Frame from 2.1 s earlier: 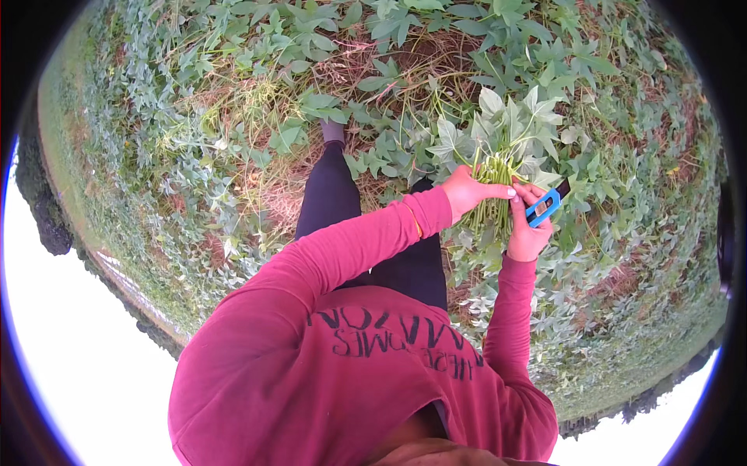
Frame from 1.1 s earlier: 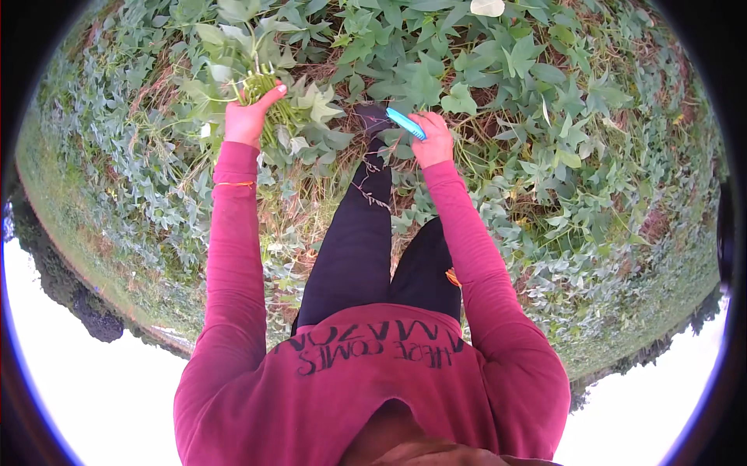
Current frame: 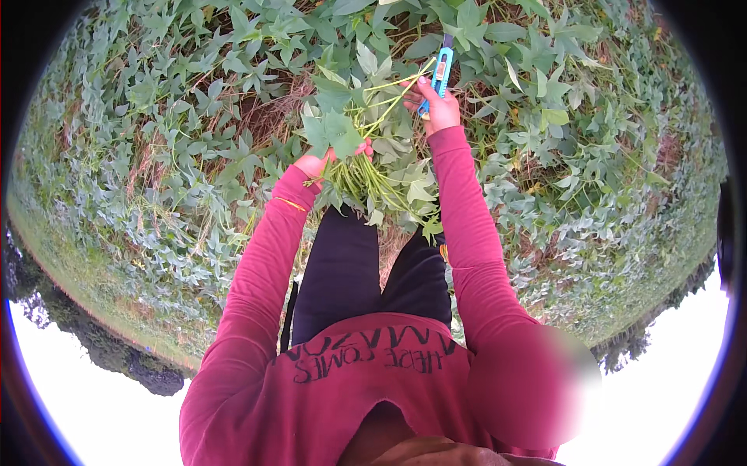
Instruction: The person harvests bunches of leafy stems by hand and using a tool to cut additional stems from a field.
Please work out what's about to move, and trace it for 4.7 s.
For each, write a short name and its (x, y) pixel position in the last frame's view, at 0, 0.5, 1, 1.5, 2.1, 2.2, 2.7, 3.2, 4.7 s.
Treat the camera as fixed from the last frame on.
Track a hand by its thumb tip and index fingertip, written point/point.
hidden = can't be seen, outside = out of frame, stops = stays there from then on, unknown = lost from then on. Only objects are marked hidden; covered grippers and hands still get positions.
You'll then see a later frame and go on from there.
blue utility knife: (441, 71) (510, 137) (466, 40) (488, 124) (302, 118) (326, 120) (320, 96) (361, 62) (300, 62)
large bunch of leafy stems: (360, 167) (410, 155) (334, 130) (328, 203) (278, 198) (272, 188) (323, 131) (297, 135) (233, 192)
left hand: (359, 143)/(366, 141) (426, 146)/(423, 134) (347, 154)/(340, 132) (338, 227)/(334, 210) (280, 192)/(283, 187) (273, 177)/(276, 174) (317, 106)/(309, 107) (291, 115)/(294, 124) (225, 192)/(220, 182)
right hand: (422, 79)/(415, 78) (497, 135)/(502, 130) (484, 55)/(485, 44) (501, 137)/(498, 128) (323, 119)/(311, 108) (343, 124)/(330, 111) (319, 106)/(315, 97) (353, 65)/(372, 69) (324, 62)/(312, 54)

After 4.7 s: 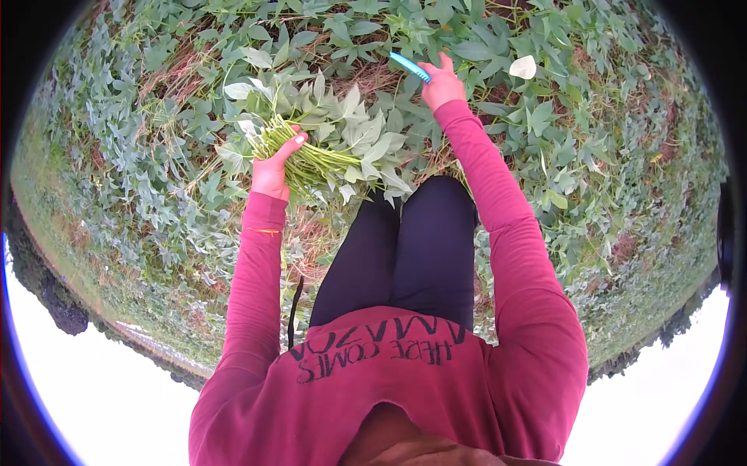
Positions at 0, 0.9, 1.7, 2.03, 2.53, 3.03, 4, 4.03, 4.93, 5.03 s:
blue utility knife: (410, 66) (476, 99) (402, 50) (394, 81) (398, 83) (411, 45) (452, 85) (452, 83) (437, 57) (479, 61)
large bunch of leafy stems: (306, 146) (447, 119) (419, 123) (377, 132) (407, 113) (395, 110) (413, 81) (413, 79) (380, 176) (374, 171)
left hand: (301, 141)/(294, 129) (467, 101)/(444, 100) (431, 102)/(401, 109) (372, 107)/(372, 118) (393, 76)/(384, 93) (398, 89)/(380, 104) (416, 75)/(412, 66) (414, 73)/(410, 64) (397, 190)/(390, 184) (387, 180)/(380, 175)
right hand: (431, 80)/(423, 66) (473, 109)/(469, 101) (414, 57)/(400, 43) (409, 88)/(399, 75) (408, 87)/(396, 77) (416, 49)/(430, 45) (447, 96)/(446, 82) (444, 95)/(442, 81) (444, 62)/(440, 56) (479, 68)/(476, 61)

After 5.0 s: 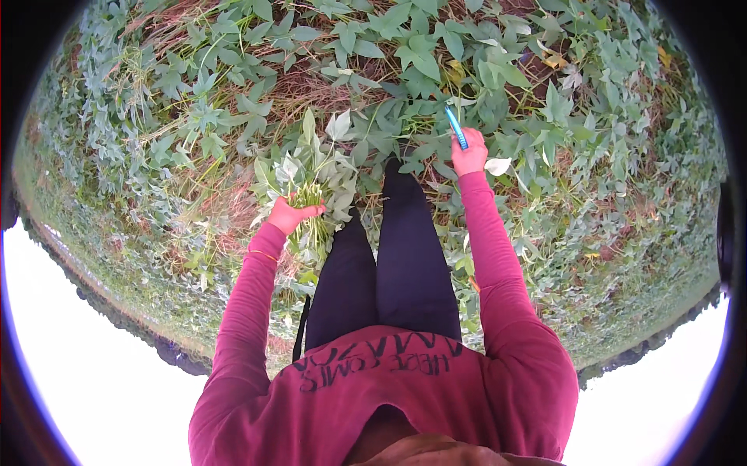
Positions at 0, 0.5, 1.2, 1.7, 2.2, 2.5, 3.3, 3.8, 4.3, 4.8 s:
blue utility knife: (456, 128) (330, 19) (274, 66) (352, 193) (502, 37) (480, 43) (456, 76) (324, 137) (194, 15) (203, 79)
large bunch of leafy stems: (309, 196) (287, 199) (286, 218) (377, 87) (391, 125) (399, 125) (346, 178) (293, 179) (225, 169) (232, 152)
left hand: (319, 210)/(314, 199) (299, 212)/(291, 205) (298, 231)/(294, 223) (394, 87)/(376, 88) (407, 120)/(389, 102) (412, 124)/(388, 106) (362, 173)/(355, 153) (295, 166)/(295, 147) (213, 162)/(214, 155) (223, 141)/(229, 135)
right hand: (453, 135)/(453, 127) (344, 25)/(338, 9) (286, 59)/(270, 54) (377, 185)/(358, 172) (495, 45)/(510, 54) (466, 45)/(488, 53) (428, 101)/(436, 76) (309, 177)/(305, 162) outside (207, 64)/(188, 62)

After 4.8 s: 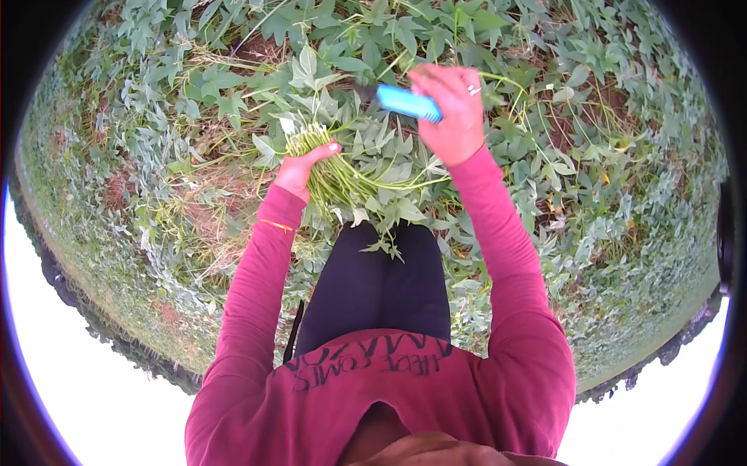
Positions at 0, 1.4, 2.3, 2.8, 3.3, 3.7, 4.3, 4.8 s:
blue utility knife: (406, 103) (571, 244) (306, 137) (348, 183) (331, 163) (393, 217) (364, 155) (360, 162)
large bunch of leafy stems: (333, 165) (428, 252) (153, 332) (294, 294) (298, 283) (298, 247) (322, 230) (321, 233)
left hand: (335, 150)/(334, 143) (440, 256)/(436, 231) (162, 335)/(152, 333) (297, 300)/(291, 291) (305, 299)/(302, 284) (302, 236)/(287, 237) (333, 222)/(317, 223) (330, 228)/(315, 225)
right hand: (420, 92)/(411, 71) (553, 246)/(564, 234) (281, 166)/(311, 161) (322, 196)/(336, 199) (314, 190)/(324, 185) (376, 240)/(379, 235) (367, 163)/(383, 162) (370, 166)/(377, 164)

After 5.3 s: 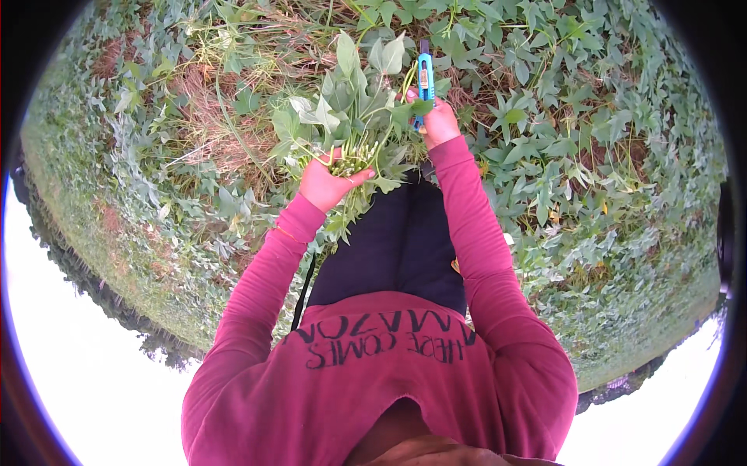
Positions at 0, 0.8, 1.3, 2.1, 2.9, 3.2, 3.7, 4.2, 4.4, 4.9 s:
blue utility knife: (425, 79) (374, 109) (385, 58) (397, 116) (434, 93) (445, 91) (449, 107) (448, 99) (562, 133) (533, 182)
large bunch of leafy stems: (350, 151) (318, 123) (231, 167) (378, 131) (371, 126) (385, 123) (374, 123) (371, 183) (377, 189) (446, 184)
left hand: (370, 174)/(363, 154) (333, 117)/(326, 98) (246, 161)/(238, 150) (398, 125)/(379, 116) (386, 127)/(365, 121) (396, 127)/(374, 119) (393, 128)/(372, 121) (400, 228)/(394, 205) (405, 209)/(394, 186) (468, 187)/(463, 159)
right hand: (415, 92)/(410, 91) (352, 123)/(348, 108) (383, 73)/(384, 70) (396, 122)/(402, 114) (434, 104)/(440, 103) (444, 96)/(445, 97) (452, 111)/(466, 108) (437, 122)/(424, 118) (551, 128)/(542, 106) (488, 195)/(490, 175)

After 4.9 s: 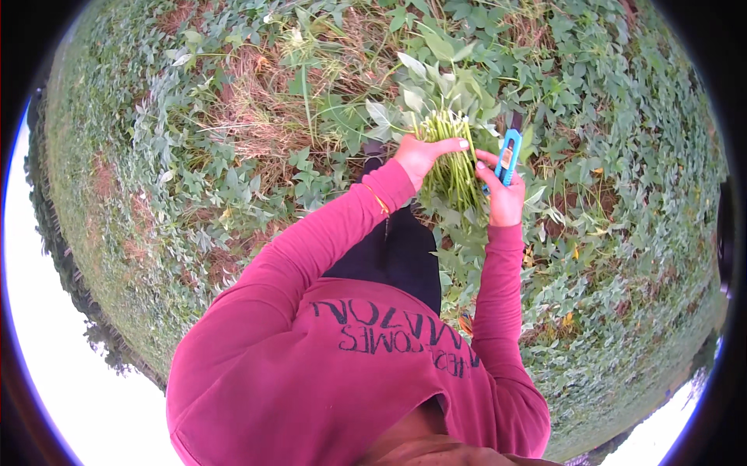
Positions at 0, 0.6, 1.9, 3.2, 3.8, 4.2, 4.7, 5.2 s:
blue utility knife: (508, 156) (484, 49) (343, 47) (472, 56) (515, 115) (546, 140) (544, 121) (516, 112)
large bunch of leafy stems: (447, 146) outside (308, 36) (334, 16) hidden hidden hidden hidden
small bunch of leafy stems: hidden hidden hidden (449, 42) (535, 91) (531, 91) (527, 88) (509, 85)
left hand: (463, 145)/(459, 131) outside (321, 71)/(324, 61) (354, 86)/(360, 78) (520, 96)/(517, 105) (515, 96)/(517, 105) (510, 91)/(511, 98) (494, 90)/(496, 95)
right hand: (475, 165)/(477, 152) (442, 48)/(447, 37) (328, 58)/(333, 57) (469, 72)/(471, 65) (522, 131)/(523, 107) (546, 134)/(546, 125) (542, 122)/(544, 133) (519, 121)/(522, 132)

